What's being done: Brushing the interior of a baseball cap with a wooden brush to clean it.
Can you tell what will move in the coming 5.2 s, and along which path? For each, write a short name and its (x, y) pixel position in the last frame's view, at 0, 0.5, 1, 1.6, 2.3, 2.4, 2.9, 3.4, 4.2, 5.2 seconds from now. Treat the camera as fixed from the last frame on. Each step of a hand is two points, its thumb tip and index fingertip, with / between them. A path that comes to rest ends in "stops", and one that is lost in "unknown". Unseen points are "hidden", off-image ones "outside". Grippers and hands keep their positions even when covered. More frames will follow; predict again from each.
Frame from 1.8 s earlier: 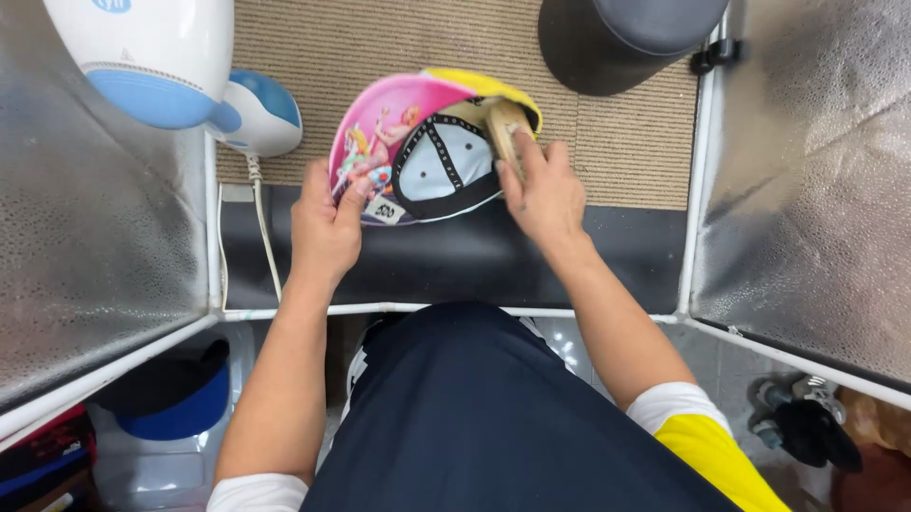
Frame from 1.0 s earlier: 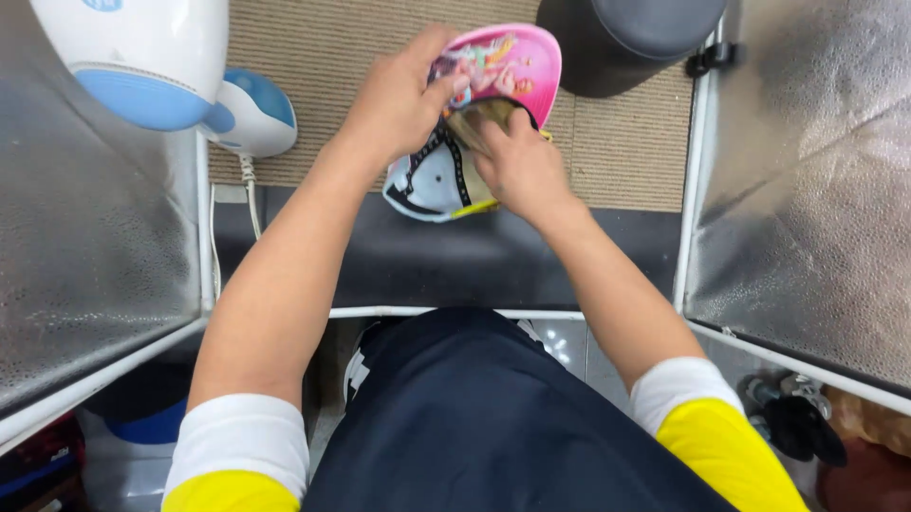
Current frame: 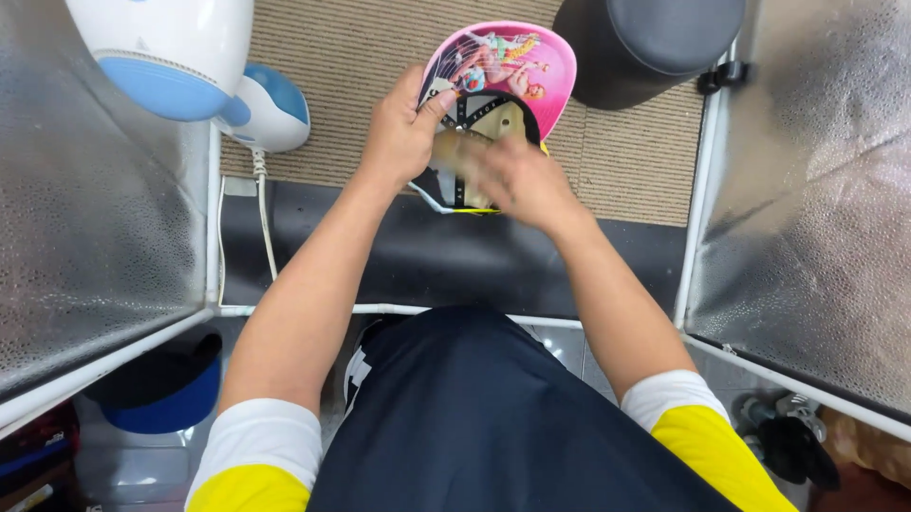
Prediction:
pastel baseball cap with pink brim: (492, 114) (496, 120) (504, 114) (512, 123) (513, 119) (514, 118) (516, 109) (514, 117) (510, 119) (507, 100)
wooden bristle brush: (464, 154) (466, 211) (486, 165) (498, 163) (522, 137) (498, 172) (500, 147) (502, 156) (493, 165) (494, 137)
left hand: (450, 95)/(448, 79) (458, 93)/(457, 79) (468, 90)/(467, 79) (490, 104)/(494, 83) (510, 88)/(523, 71) (510, 88)/(524, 69) (504, 72)/(516, 44) (500, 88)/(513, 58) (508, 90)/(498, 95) (493, 53)/(485, 56)
right hand: (475, 178)/(464, 141) (471, 238)/(448, 206) (482, 185)/(483, 148) (493, 192)/(498, 153) (515, 171)/(528, 134) (486, 192)/(488, 152) (492, 168)/(496, 129) (501, 191)/(507, 153) (498, 192)/(502, 154) (489, 172)/(498, 137)

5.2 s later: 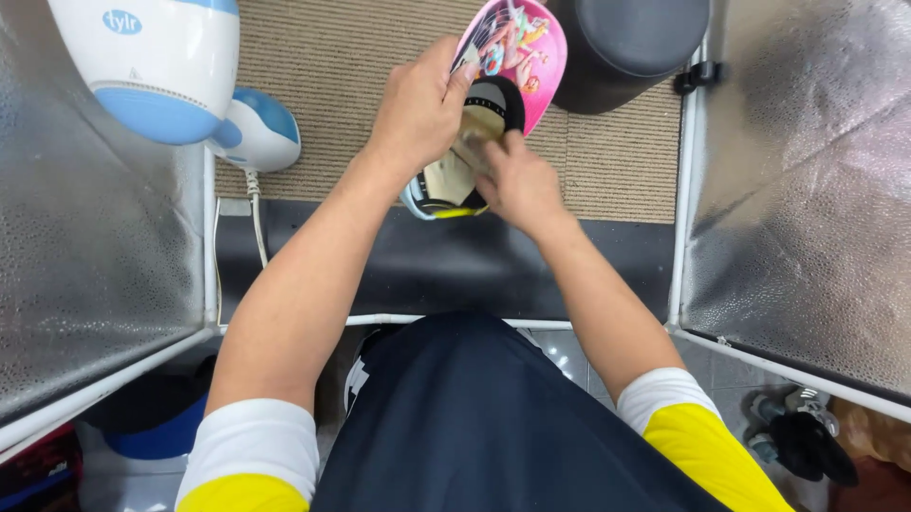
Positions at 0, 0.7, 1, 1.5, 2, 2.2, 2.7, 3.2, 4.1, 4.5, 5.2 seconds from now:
pastel baseball cap with pink brim: (487, 110) (474, 119) (479, 126) (480, 119) (481, 129) (482, 141) (479, 134) (484, 131) (502, 128) (488, 134) (485, 127)
wooden bristle brush: (480, 146) (439, 198) (445, 222) (484, 143) (475, 214) (467, 227) (481, 157) (450, 207) (468, 197) (452, 206) (461, 196)
left hand: (470, 66)/(463, 69) (462, 79)/(458, 80) (466, 77)/(459, 79) (476, 88)/(465, 86) (475, 95)/(471, 85) (478, 112)/(478, 98) (473, 110)/(474, 100) (470, 98)/(466, 96) (479, 97)/(485, 84) (463, 104)/(469, 88) (460, 99)/(462, 84)
right hand: (477, 180)/(483, 146) (453, 224)/(443, 198) (451, 249)/(432, 221) (478, 173)/(488, 136) (488, 242)/(478, 208) (478, 257)/(466, 228) (472, 182)/(481, 143) (460, 232)/(451, 200) (460, 212)/(459, 182) (460, 232)/(449, 202) (463, 218)/(465, 191)

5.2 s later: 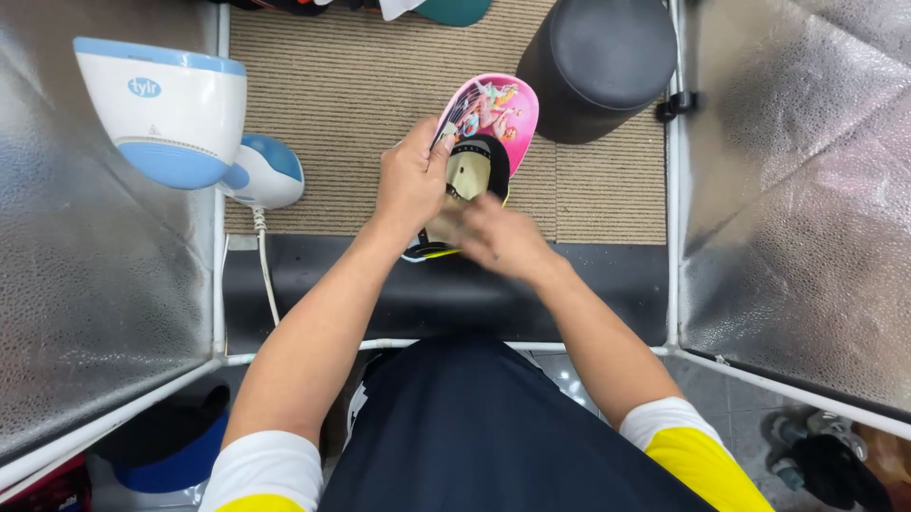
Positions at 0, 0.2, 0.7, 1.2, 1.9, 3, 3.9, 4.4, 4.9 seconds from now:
pastel baseball cap with pink brim: (474, 161) (466, 160) (475, 164) (465, 164) (461, 165) (411, 194) (452, 170) (458, 178) (454, 177)
wooden bristle brush: (455, 225) (466, 230) (464, 179) (458, 257) (456, 251) (466, 146) (451, 161) (473, 211) (438, 216)
left hand: (449, 136)/(451, 123) (436, 134)/(440, 121) (448, 134)/(456, 125) (429, 125)/(432, 116) (415, 131)/(418, 120) (402, 267)/(390, 248) (423, 243)/(417, 227) (414, 245)/(411, 232) (411, 244)/(407, 233)
right hand: (458, 246)/(459, 220) (475, 262)/(475, 235) (458, 207)/(461, 169) (473, 281)/(457, 256) (470, 264)/(458, 243) (469, 173)/(481, 143) (462, 153)/(457, 141) (475, 213)/(476, 203) (435, 218)/(430, 199)

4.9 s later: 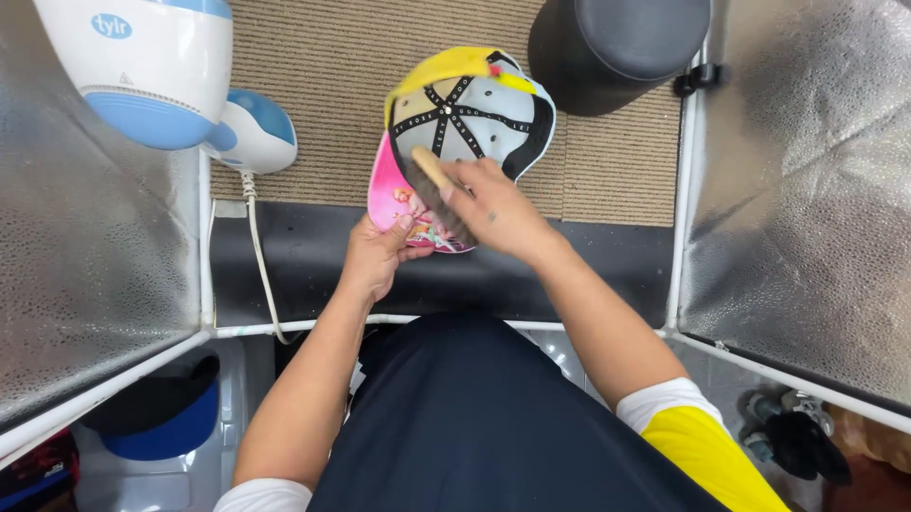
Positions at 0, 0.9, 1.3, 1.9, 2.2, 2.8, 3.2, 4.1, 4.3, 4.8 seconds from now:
pastel baseball cap with pink brim: (460, 145) (431, 169) (432, 173) (451, 146) (446, 133) (435, 131) (455, 121) (480, 131) (480, 128) (461, 141)
wooden bristle brush: (443, 188) (469, 120) (478, 128) (458, 177) (482, 136) (486, 142) (435, 179) (492, 142) (435, 217) (405, 217)
left hand: (411, 216)/(407, 203) (376, 190)/(371, 195) (392, 218)/(357, 196) (400, 205)/(392, 205) (386, 166)/(373, 159) (385, 165)/(370, 141) (409, 113)/(398, 87) (466, 106)/(447, 94) (452, 90)/(435, 86) (439, 206)/(425, 182)
right hand: (440, 190)/(435, 169) (468, 171)/(466, 137) (473, 159)/(480, 122) (456, 204)/(464, 182) (480, 166)/(489, 137) (477, 171)/(491, 143) (446, 200)/(431, 167) (492, 167)/(497, 126) (444, 245)/(425, 216) (422, 251)/(403, 211)

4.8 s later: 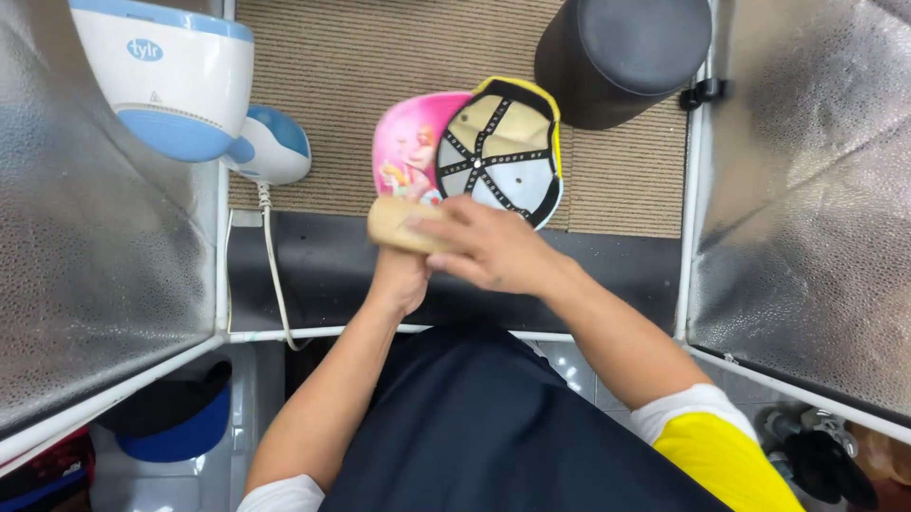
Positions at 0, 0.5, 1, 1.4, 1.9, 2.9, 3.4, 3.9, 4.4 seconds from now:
pastel baseball cap with pink brim: (470, 156) (472, 183) (475, 175) (426, 164) (439, 130) (627, 72) (490, 158) (505, 156) (499, 131)
wooden bristle brush: (414, 228) (492, 84) (452, 139) (596, 232) (621, 245) (642, 236) stops
left hand: (447, 218)/(435, 196) (453, 243)/(442, 220) (403, 210)/(420, 199) (356, 203)/(366, 184) (390, 207)/(385, 186) (588, 1)/(595, 12) (426, 143)/(436, 151) (427, 132)/(425, 124) (424, 79)/(429, 85)
right hand: (430, 262)/(412, 223) (487, 120)/(490, 89) (457, 179)/(451, 147) (610, 243)/(608, 221) (636, 227)/(645, 226) (679, 39)/(702, 26) (565, 127)/(546, 127) (598, 104)/(589, 117) (571, 67)/(567, 82)

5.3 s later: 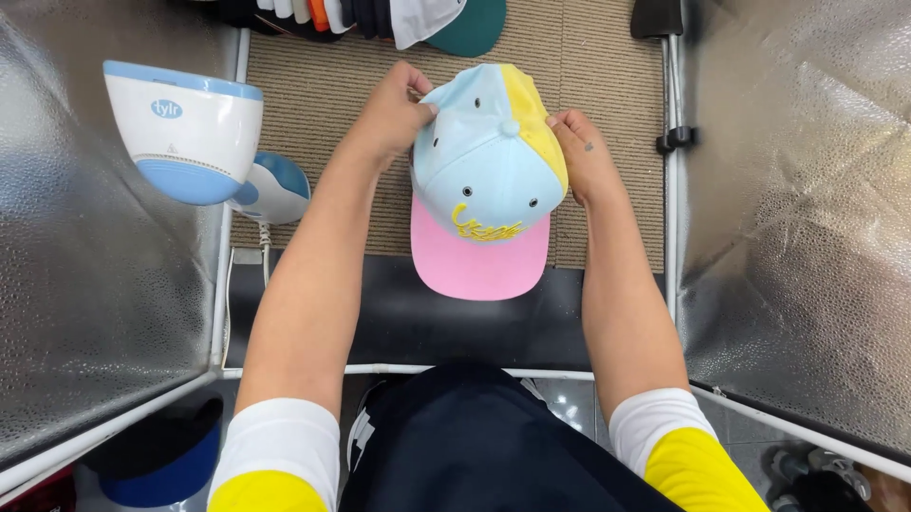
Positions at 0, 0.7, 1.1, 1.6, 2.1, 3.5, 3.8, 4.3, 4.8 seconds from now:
left hand: (433, 107)/(427, 94) (439, 110)/(428, 96) (440, 109)/(434, 90) (428, 115)/(435, 104) (441, 256)/(416, 235) (437, 255)/(421, 242) (437, 255)/(421, 244) (434, 252)/(419, 240) (400, 143)/(409, 142)
right hand: (550, 117)/(548, 134) (524, 104)/(527, 84) (522, 110)/(524, 99) (501, 83)/(514, 89) (501, 89)/(507, 90) (567, 173)/(562, 174) (557, 179)/(557, 179) (560, 182)/(553, 188) (494, 90)/(493, 95)

